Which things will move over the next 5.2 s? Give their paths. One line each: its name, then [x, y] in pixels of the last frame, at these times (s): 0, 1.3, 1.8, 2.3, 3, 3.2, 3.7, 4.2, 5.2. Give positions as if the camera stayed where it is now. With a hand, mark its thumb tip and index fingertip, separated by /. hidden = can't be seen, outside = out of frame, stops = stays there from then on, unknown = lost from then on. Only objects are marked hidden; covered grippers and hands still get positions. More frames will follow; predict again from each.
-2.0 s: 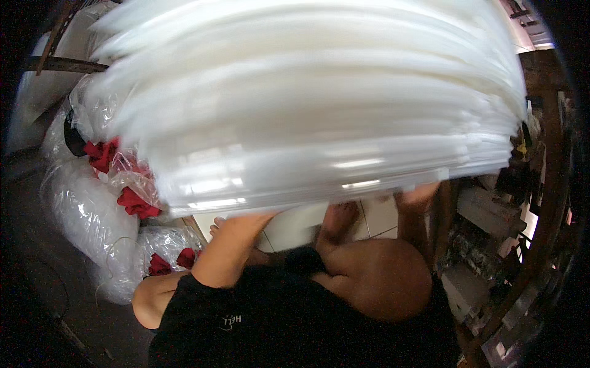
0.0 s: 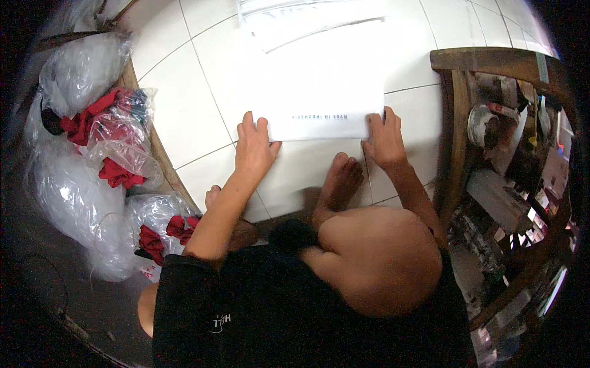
stack of white printed plastic bags: [318, 69] [311, 63] [312, 64] [310, 63] stops
left hand: [276, 143]/[263, 121] [269, 139]/[262, 117] [269, 139]/[260, 136] [267, 123]/[246, 106] [262, 85]/[251, 79] [266, 92]/[251, 79] [272, 140]/[263, 127] [271, 139]/[268, 116] [272, 123]/[256, 107]
right hand: [370, 139]/[374, 117] [373, 126]/[371, 115] [364, 135]/[361, 126] [371, 101]/[378, 88] [360, 47]/[366, 37] [364, 52]/[372, 42] [371, 125]/[373, 108] [370, 126]/[369, 117] [370, 106]/[378, 97]

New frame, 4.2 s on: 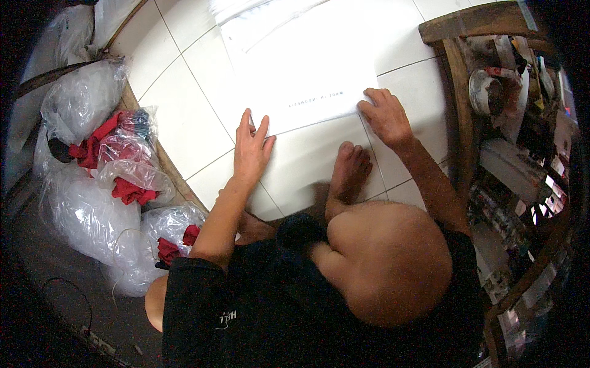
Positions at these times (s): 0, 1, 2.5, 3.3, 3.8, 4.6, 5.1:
stack of white printed plastic bags: [297, 57] [295, 57] [296, 48] [296, 50] [293, 44] [312, 48] [308, 62]
left hand: [273, 139]/[266, 117] [272, 123]/[254, 109] [297, 125]/[292, 94] [332, 14]/outside outside [292, 1]/outside [284, 16]/outside
right hand: [370, 111]/[367, 102] [366, 91]/[372, 81] [335, 89]/[350, 58] [296, 110]/[303, 76] [302, 106]/[306, 71] [344, 113]/[352, 128] [343, 121]/[351, 119]

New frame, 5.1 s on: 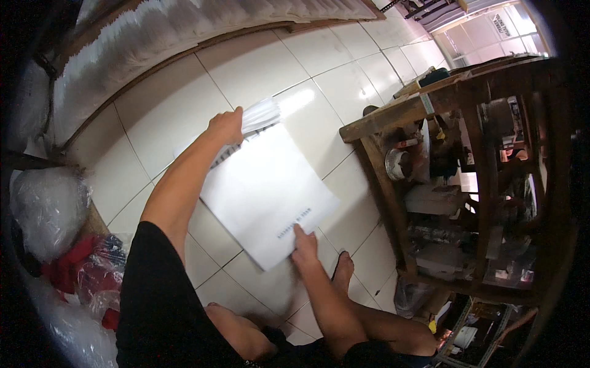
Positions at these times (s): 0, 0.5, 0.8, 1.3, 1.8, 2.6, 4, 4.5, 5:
stack of white printed plastic bags: [260, 182] [287, 215] [269, 212] [273, 212] [271, 210] [256, 204] [246, 215] [274, 211] [277, 211]
left hand: [237, 142]/[233, 119] [258, 208]/[229, 185] [258, 209]/[225, 169] [252, 206]/[233, 168] [247, 204]/[225, 168] [243, 202]/[219, 163] [256, 232]/[246, 209] [256, 227]/[237, 201] [247, 230]/[229, 209]
right hand: [296, 224]/[300, 220] [335, 220]/[340, 214] [278, 226]/[290, 210] [283, 234]/[285, 213] [297, 215]/[307, 209] [270, 206]/[282, 189] [241, 261]/[260, 158] [327, 266]/[376, 185] [243, 246]/[264, 225]

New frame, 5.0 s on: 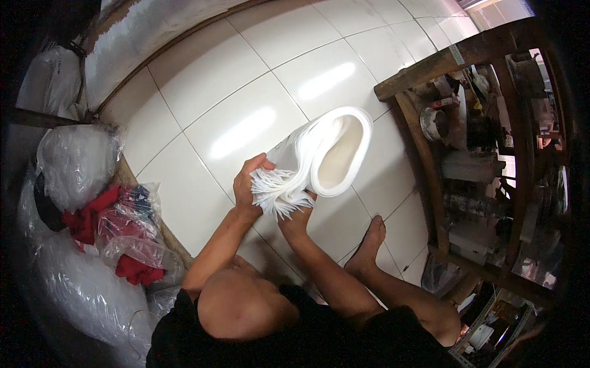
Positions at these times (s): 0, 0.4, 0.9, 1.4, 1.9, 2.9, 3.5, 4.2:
stack of white printed plastic bags: [309, 161] [306, 153] [305, 144] [274, 99] [196, 35] hidden hidden hidden
left hand: [276, 177]/[260, 155] [276, 177]/[267, 161] [282, 179]/[269, 161] [233, 125]/[235, 113] [187, 109]/[212, 83] unknown
right hand: [271, 196]/[295, 175] [283, 185]/[290, 169] [289, 167]/[297, 157] [347, 103]/[346, 85] outside unknown

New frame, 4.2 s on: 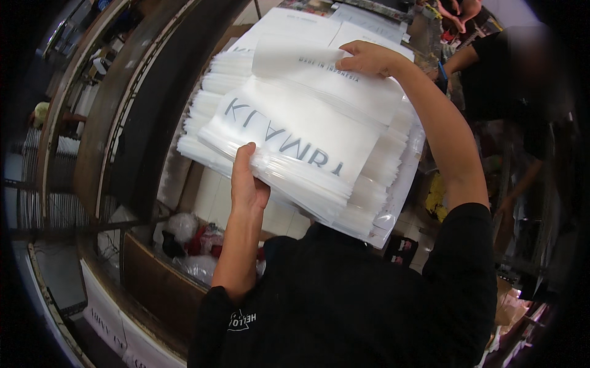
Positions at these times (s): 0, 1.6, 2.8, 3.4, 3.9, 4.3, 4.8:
stack of white printed plastic bags: [300, 124] [305, 136] [310, 131] [311, 119] [310, 125] [270, 161] hidden
stack of white printed plastic bags: [104, 313] [104, 313] [104, 313] [104, 313] [104, 313] [104, 313] [94, 321]
left hand: [250, 144]/[259, 141] [319, 173]/[301, 139] [302, 197]/[306, 154] [304, 197]/[307, 155] [313, 188]/[315, 154] [298, 181]/[275, 137] [111, 284]/[108, 290]
right hand: [339, 68]/[337, 63] [331, 88]/[333, 75] [331, 96]/[306, 75] [347, 62]/[340, 46] [333, 105]/[324, 79] [320, 77]/[312, 63] [111, 246]/[103, 251]

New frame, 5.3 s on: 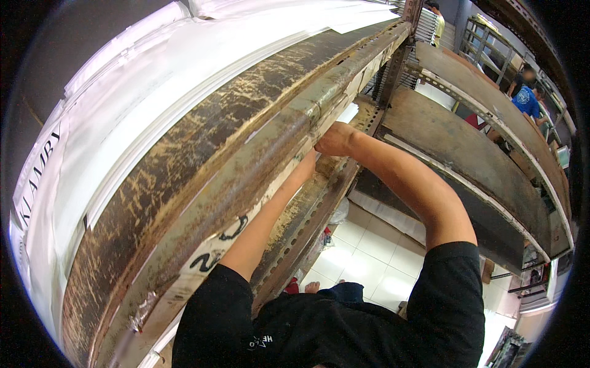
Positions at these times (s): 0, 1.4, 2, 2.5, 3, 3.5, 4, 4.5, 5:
stack of white printed plastic bags: [348, 113] [430, 140] [432, 248] [391, 251] [389, 265] [375, 277] [377, 283] [365, 291] [365, 292]
left hand: [310, 165]/[305, 160] [419, 192]/[406, 175] [382, 224]/[398, 232] [350, 245]/[366, 252] [346, 255]/[362, 259] [355, 268]/[369, 269] [356, 268]/[370, 270] [351, 281]/[347, 271] [355, 283]/[355, 282]
right hand: [320, 145]/[318, 142] [506, 111]/[500, 93] [512, 202]/[509, 193] [426, 246]/[428, 239] [419, 270]/[420, 265] [406, 278]/[408, 272] [419, 279]/[423, 277] [384, 302]/[385, 303] [382, 303]/[382, 303]

